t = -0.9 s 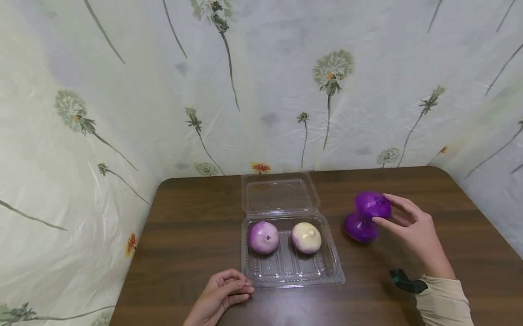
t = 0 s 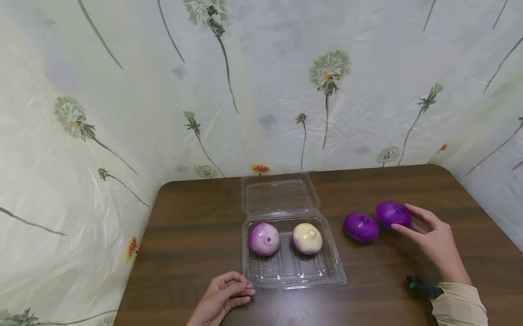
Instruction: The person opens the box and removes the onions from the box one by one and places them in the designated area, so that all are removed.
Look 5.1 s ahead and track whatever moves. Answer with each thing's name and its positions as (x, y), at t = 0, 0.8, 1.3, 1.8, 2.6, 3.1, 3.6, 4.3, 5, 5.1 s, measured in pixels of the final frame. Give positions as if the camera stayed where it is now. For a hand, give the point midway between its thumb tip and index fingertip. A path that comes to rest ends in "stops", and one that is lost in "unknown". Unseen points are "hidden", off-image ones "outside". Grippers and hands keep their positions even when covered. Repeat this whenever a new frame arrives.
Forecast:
right hand: (405, 212) (407, 220) (409, 219) (410, 219) (411, 219) (414, 217) (413, 209) (379, 207) (338, 213) (332, 216)

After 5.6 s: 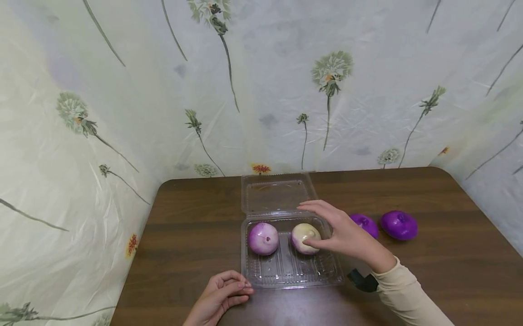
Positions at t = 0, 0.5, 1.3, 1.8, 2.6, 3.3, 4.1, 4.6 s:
purple onion with pale pink underside: (263, 239) (263, 239) (263, 239) (266, 242) (268, 241) (274, 240) (297, 234) (314, 236)
right hand: (310, 222) (290, 233) (273, 243) (271, 247) (271, 243) (280, 238) (303, 231) (324, 232)

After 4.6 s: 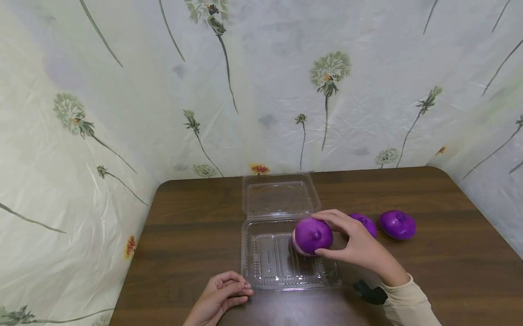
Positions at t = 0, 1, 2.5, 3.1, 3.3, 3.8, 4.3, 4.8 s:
purple onion with pale pink underside: (313, 235) (354, 246) (375, 264) stops
right hand: (323, 232) (363, 241) (383, 256) stops

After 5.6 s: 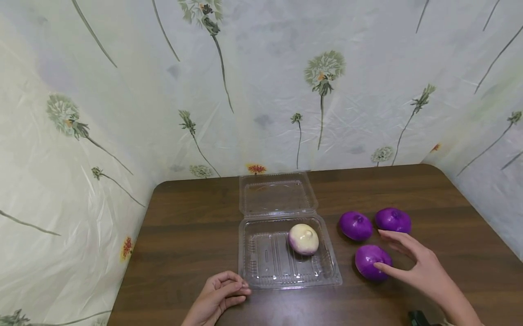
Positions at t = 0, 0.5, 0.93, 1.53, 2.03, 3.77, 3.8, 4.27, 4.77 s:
right hand: (383, 245) (356, 244) (330, 244) (308, 242) (305, 243) (310, 238) stops

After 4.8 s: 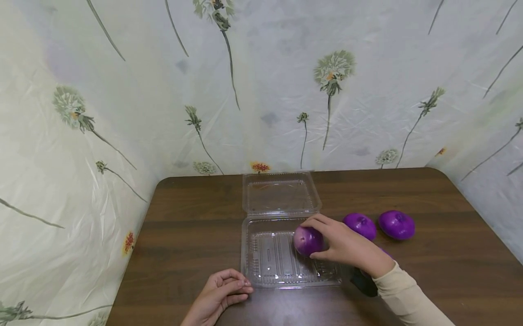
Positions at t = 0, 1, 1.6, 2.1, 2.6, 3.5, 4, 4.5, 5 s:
purple onion with cream underside: (309, 240) (314, 237) (324, 235) (339, 229) (362, 229) (401, 237) (412, 250) (417, 255) (417, 256)
right hand: (314, 238) (322, 235) (332, 232) (348, 228) (371, 227) (411, 234) (419, 246) stops

